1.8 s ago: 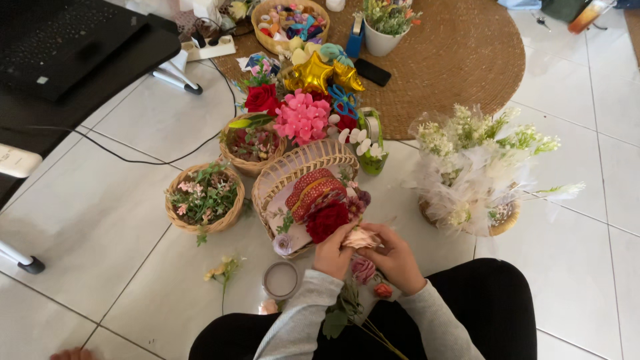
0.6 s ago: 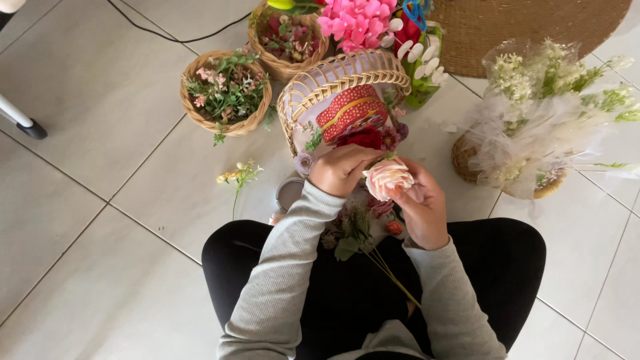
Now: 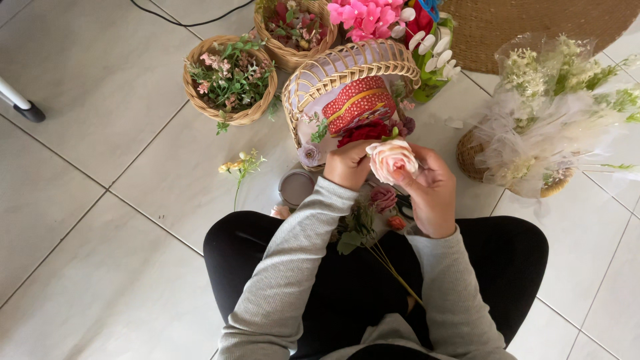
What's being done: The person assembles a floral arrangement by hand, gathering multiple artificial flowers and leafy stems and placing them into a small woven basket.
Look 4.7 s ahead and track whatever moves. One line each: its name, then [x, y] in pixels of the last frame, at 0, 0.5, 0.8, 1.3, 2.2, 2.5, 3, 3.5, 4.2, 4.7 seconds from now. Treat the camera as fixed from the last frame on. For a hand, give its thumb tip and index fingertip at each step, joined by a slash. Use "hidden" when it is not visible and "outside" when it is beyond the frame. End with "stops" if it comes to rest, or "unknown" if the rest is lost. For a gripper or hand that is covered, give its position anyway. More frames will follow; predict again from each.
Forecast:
pale peach artificial rose: [392, 161] [391, 158] [387, 161] [402, 157] [403, 152] [390, 152] [351, 166] [341, 168] [328, 160] [330, 159]
left hand: [381, 154]/[386, 148] [377, 150]/[384, 152] [378, 149]/[384, 150] [384, 157]/[386, 148] [392, 157]/[387, 149] [360, 137]/[363, 136] [306, 158]/[298, 159] [303, 160]/[301, 157] [314, 168]/[310, 156] [323, 171]/[314, 150]
right hand: [395, 174]/[408, 151] [410, 155]/[402, 143] [395, 171]/[400, 143] [408, 165]/[415, 139] [409, 157]/[420, 146] [395, 162]/[404, 143] [358, 175]/[357, 156] [348, 178]/[352, 159] [334, 163]/[334, 154] [335, 170]/[345, 151]

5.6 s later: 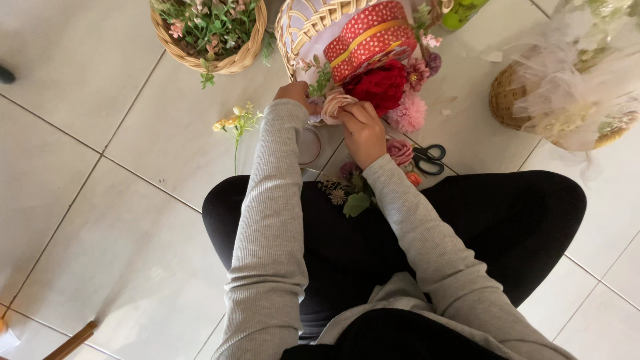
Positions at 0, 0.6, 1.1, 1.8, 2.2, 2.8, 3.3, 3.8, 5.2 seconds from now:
pale peach artificial rose: [338, 107] [344, 105] [362, 104] [347, 104] [345, 102] [344, 101] [339, 106] stops
left hand: [332, 117]/[315, 98] [347, 109]/[320, 82] [341, 97]/[308, 87] [349, 115]/[342, 88] [352, 105]/[351, 87] [353, 102]/[347, 95] [331, 127]/[325, 106] [324, 119]/[319, 90] [319, 116]/[314, 98]
right hand: [343, 116]/[338, 118] [353, 135]/[346, 125] [372, 145]/[373, 124] [418, 154]/[422, 138] [417, 150]/[418, 140] [414, 148]/[414, 138] [415, 148]/[419, 140] [349, 135]/[344, 121] [344, 142]/[342, 114]

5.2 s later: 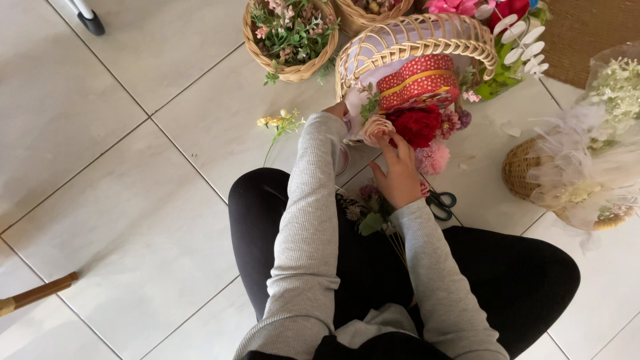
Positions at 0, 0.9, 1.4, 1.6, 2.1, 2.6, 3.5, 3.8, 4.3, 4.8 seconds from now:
left hand: [355, 140]/[353, 124] [349, 154]/[351, 130] [348, 150]/[349, 126] [350, 151]/[352, 128] [356, 150]/[356, 129] [358, 140]/[353, 130] [360, 136]/[362, 126] [361, 135]/[364, 123] [362, 140]/[365, 122] [356, 134]/[362, 118]
right hand: [373, 167]/[379, 141] [374, 169]/[379, 143] [375, 168]/[380, 142] [375, 167]/[380, 142] [375, 167]/[379, 142] [372, 168]/[378, 142] [370, 167]/[376, 142] [368, 168]/[374, 143] [375, 158]/[373, 143] [371, 147]/[365, 143]

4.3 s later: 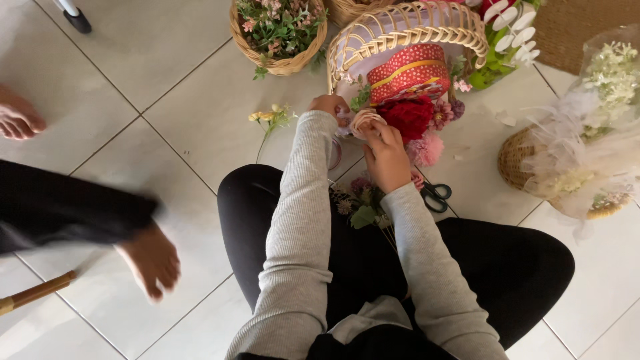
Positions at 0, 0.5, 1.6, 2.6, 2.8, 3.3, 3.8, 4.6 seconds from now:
right hand: [366, 149]/[364, 134] [363, 137]/[356, 134] [486, 200]/[492, 190] [475, 198]/[480, 187] [473, 197]/[479, 186] [470, 197]/[475, 185] [466, 197]/[471, 186] [464, 197]/[469, 187]

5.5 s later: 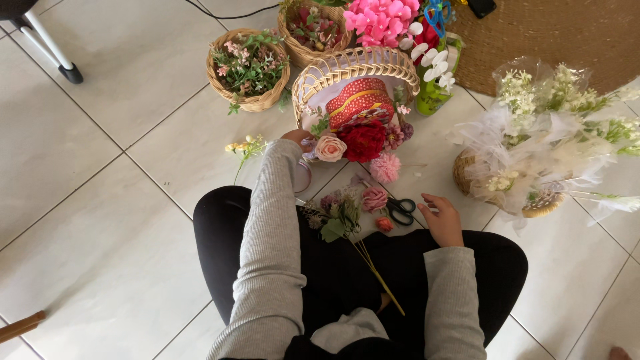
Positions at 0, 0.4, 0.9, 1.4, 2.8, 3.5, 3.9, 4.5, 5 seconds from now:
left hand: [324, 156]/[325, 139] [296, 151]/[297, 124] [316, 148]/[317, 137] [321, 151]/[318, 137] [339, 154]/[312, 147] [335, 160]/[326, 140] [330, 160]/[316, 145] [336, 153]/[317, 141] [333, 145]/[318, 140]
right hand: [419, 209]/[423, 200] [420, 209]/[424, 200] [414, 209]/[417, 200] [409, 208]/[414, 199] [413, 213]/[414, 204] [411, 215]/[413, 206] [408, 216]/[411, 207] [400, 201]/[401, 192] [353, 161]/[356, 137]

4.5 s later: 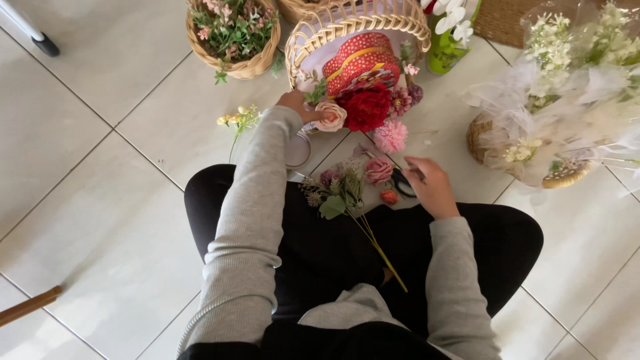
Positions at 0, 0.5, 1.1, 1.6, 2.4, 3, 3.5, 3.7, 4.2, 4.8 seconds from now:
left hand: [334, 123]/[314, 110] [331, 114]/[315, 108] [329, 117]/[305, 111] [324, 134]/[294, 109] [312, 135]/[285, 110] [314, 132]/[287, 109] stops
right hand: [405, 174]/[406, 164] [353, 132]/[355, 104] [351, 127]/[349, 103] [394, 116]/[392, 107] [403, 112]/[401, 99] [392, 105]/[389, 97] [389, 103]/[385, 100] [411, 100]/[415, 90] [406, 99]/[407, 92] [402, 97]/[401, 91]

